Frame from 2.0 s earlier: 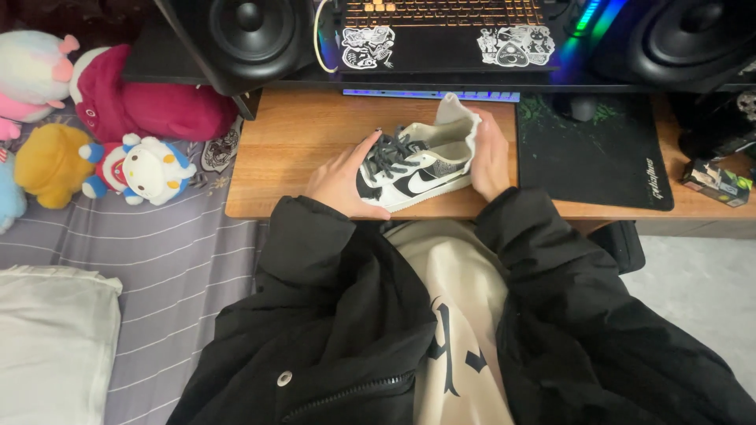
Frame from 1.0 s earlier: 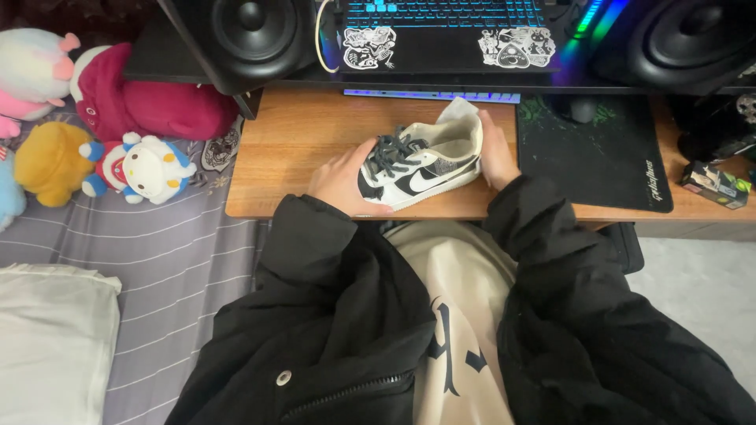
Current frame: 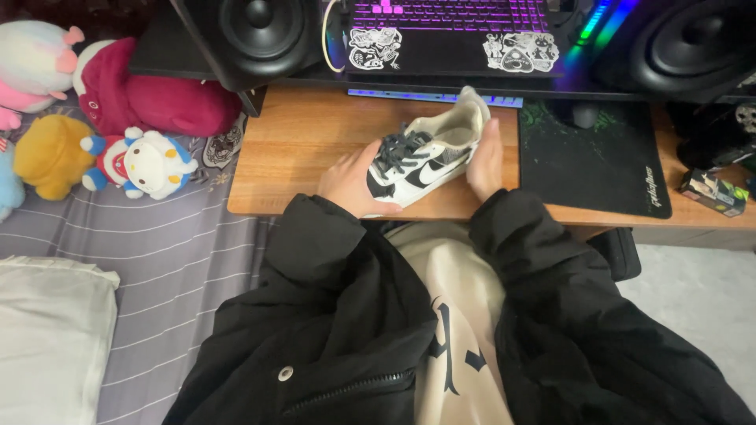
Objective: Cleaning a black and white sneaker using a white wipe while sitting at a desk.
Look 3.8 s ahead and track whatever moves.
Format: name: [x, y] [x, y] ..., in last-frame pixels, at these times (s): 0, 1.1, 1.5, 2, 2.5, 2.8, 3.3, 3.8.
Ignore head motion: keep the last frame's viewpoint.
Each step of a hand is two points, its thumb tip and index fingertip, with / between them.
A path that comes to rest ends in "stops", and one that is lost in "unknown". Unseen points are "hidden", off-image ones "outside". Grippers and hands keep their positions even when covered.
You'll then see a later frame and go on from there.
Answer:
black and white sneaker: [423, 156] [422, 179] [424, 177] [425, 176] [424, 177] [424, 174] [456, 181] [455, 183]
white wipe: [475, 109] [466, 145] [477, 140] [488, 154] [495, 166] [492, 161] stops
left hand: [403, 214]/[380, 141] [387, 223]/[383, 149] [389, 223]/[386, 146] [388, 223]/[384, 147] [389, 223]/[385, 147] [396, 215]/[386, 141] [461, 155]/[469, 141] [472, 148]/[492, 142]
right hand: [489, 117]/[487, 112] [501, 144]/[468, 126] [501, 143]/[478, 157] [506, 163]/[486, 148] [501, 169]/[497, 168] [496, 168]/[492, 154] [474, 172]/[493, 154] [474, 169]/[492, 160]

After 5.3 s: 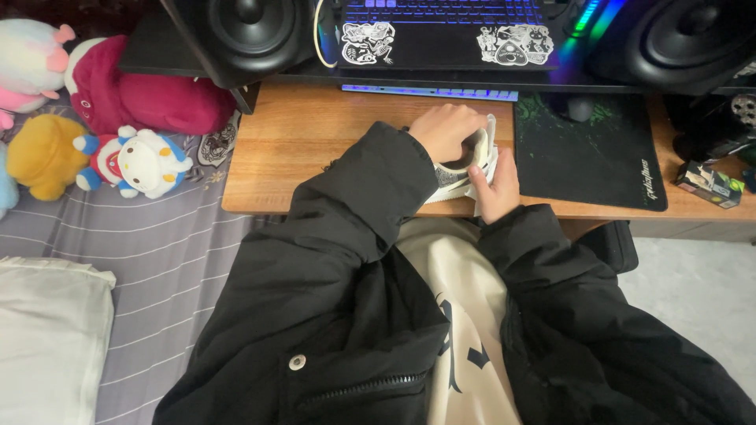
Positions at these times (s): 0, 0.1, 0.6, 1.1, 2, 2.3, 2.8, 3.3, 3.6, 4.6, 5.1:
white wipe: [489, 153] [489, 154] [483, 141] [485, 138] [488, 137] [486, 133] [487, 132] [489, 129] [483, 130] stops
left hand: [460, 144]/[478, 133] [461, 144]/[479, 132] [457, 135]/[475, 119] [459, 137]/[460, 119] [465, 139]/[461, 133] [460, 138]/[473, 130] [452, 138]/[472, 132] [460, 133]/[466, 135] [455, 137]/[459, 133] [458, 133]/[472, 124] [449, 140]/[462, 125]
right hand: [472, 161]/[487, 153] [473, 161]/[488, 154] [473, 149]/[486, 117] [475, 154]/[485, 132] [463, 150]/[478, 142] [471, 151]/[483, 138] [475, 156]/[485, 131] [478, 160]/[486, 133] [472, 161]/[481, 133] [470, 158]/[481, 125] [471, 153]/[477, 129]

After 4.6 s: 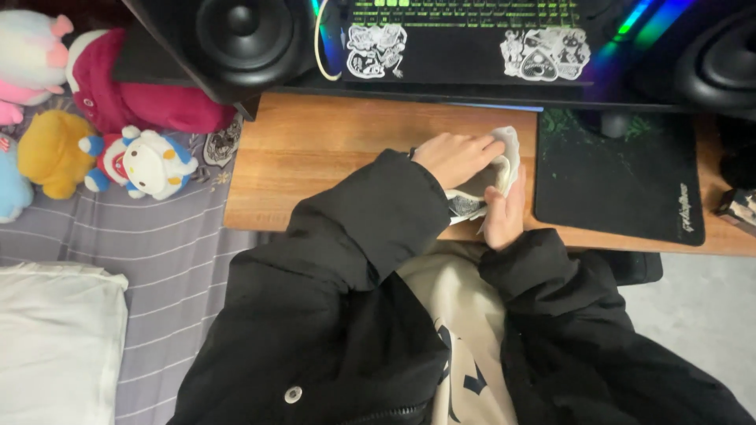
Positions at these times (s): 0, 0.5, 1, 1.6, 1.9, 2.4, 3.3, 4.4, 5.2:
black and white sneaker: [465, 201] [463, 202] [437, 205] [420, 202] [421, 200] [445, 185] [447, 183] [444, 183] [438, 198]
white wipe: [507, 156] [505, 157] [501, 157] [500, 153] [507, 157] [523, 154] [532, 129] [526, 134] [489, 133]
left hand: [479, 156]/[495, 147] [469, 162]/[484, 146] [434, 159]/[431, 130] [391, 257]/[370, 196] [394, 240]/[372, 184] [404, 217]/[390, 181] [405, 219]/[394, 182] [403, 216]/[393, 184] [421, 234]/[400, 196]
right hand: [490, 186]/[505, 149] [492, 183]/[500, 152] [494, 179]/[504, 153] [498, 173]/[511, 151] [507, 197]/[514, 154] [542, 154]/[529, 138] [530, 144]/[525, 139] [533, 150]/[521, 140] [494, 160]/[492, 132]

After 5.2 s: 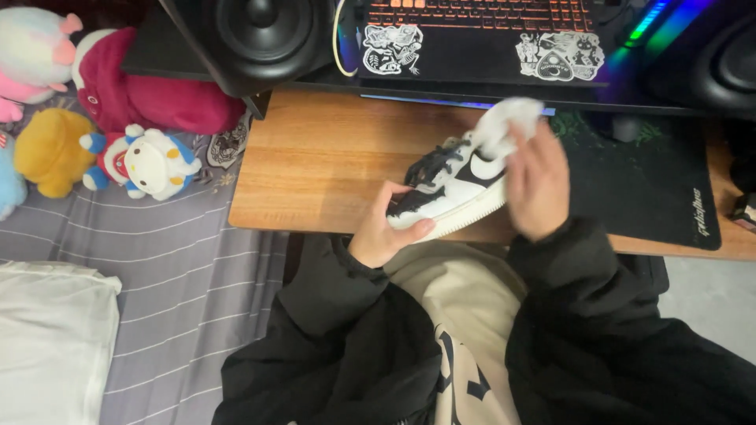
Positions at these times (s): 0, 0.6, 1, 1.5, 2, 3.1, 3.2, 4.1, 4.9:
black and white sneaker: [452, 191] [475, 167] [459, 178] [479, 165] [457, 179] [454, 176] [453, 175] [468, 172] [458, 171]
white wipe: [506, 125] [421, 190] [527, 121] [431, 189] [514, 138] [519, 137] [511, 137] [598, 128] [460, 176]
left hand: [435, 228]/[412, 191] [424, 216]/[406, 192] [428, 215]/[408, 190] [415, 199]/[398, 177] [407, 197]/[406, 194] [394, 190]/[406, 191] stops
right hand: [511, 153]/[509, 125] [439, 230]/[420, 204] [539, 148]/[533, 124] [434, 241]/[420, 207] [524, 167]/[518, 137] [525, 164]/[526, 133] [501, 176]/[504, 147] [598, 131]/[597, 103] [484, 168]/[476, 159]

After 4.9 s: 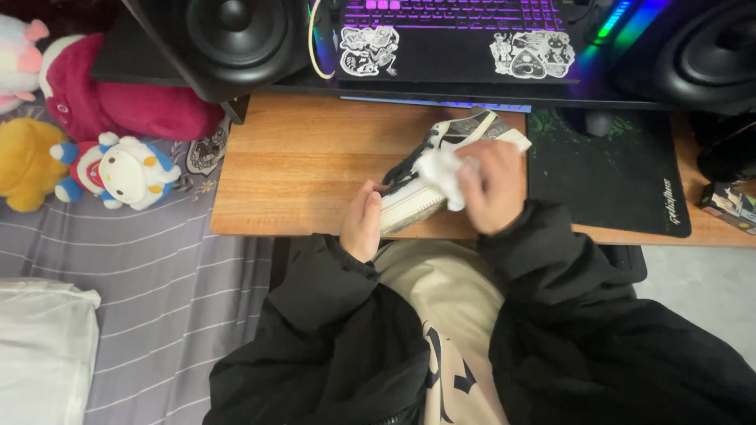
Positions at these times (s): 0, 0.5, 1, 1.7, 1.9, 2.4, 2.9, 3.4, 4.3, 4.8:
black and white sneaker: [439, 169] [440, 172] [439, 174] [442, 167] [444, 171] [444, 170] [444, 173] [446, 170] [455, 178] [453, 182]
white wipe: [441, 174] [494, 139] [488, 131] [426, 152] [507, 117] [448, 174] [452, 173] [489, 122] [509, 126] [444, 179]
left hand: [373, 194]/[388, 193] [376, 193]/[389, 191] [376, 193]/[388, 190] [378, 191]/[391, 188] [380, 195]/[393, 192] [385, 198]/[396, 191] [392, 203]/[397, 192] [392, 203]/[397, 193] [417, 204]/[414, 200] [457, 148]/[453, 148]
right hand: [463, 165]/[455, 156] [506, 134]/[505, 136] [496, 157]/[493, 146] [428, 179]/[419, 177] [507, 132]/[501, 126] [465, 168]/[459, 158] [471, 167]/[463, 163] [484, 151]/[480, 140] [510, 134]/[516, 128] [449, 198]/[449, 190]

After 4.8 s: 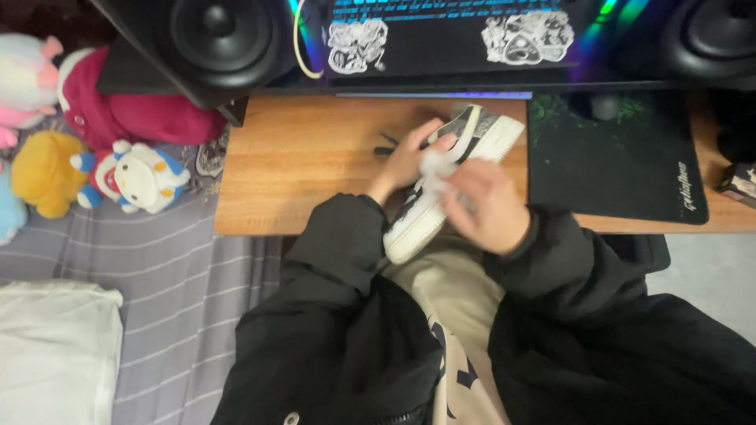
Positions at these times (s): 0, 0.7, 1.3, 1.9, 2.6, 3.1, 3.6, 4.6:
black and white sneaker: [451, 175] [389, 185] [381, 175] [355, 174] [353, 179] [352, 175] [355, 182] [356, 183]
white wipe: [437, 174] [421, 166] [391, 127] [392, 193] [354, 127] [365, 175] [365, 145] [380, 168]
left hand: [453, 140]/[450, 139] [371, 130]/[355, 133] [359, 121]/[344, 124] [334, 128]/[323, 137] [324, 140]/[317, 153] [329, 136]/[318, 148] stops
right hand: [443, 193]/[443, 184] [420, 166]/[423, 168] [398, 136]/[404, 135] [395, 209]/[397, 200] [360, 135]/[370, 131] [373, 190]/[375, 180] [368, 161]/[373, 154] [365, 177]/[376, 166]

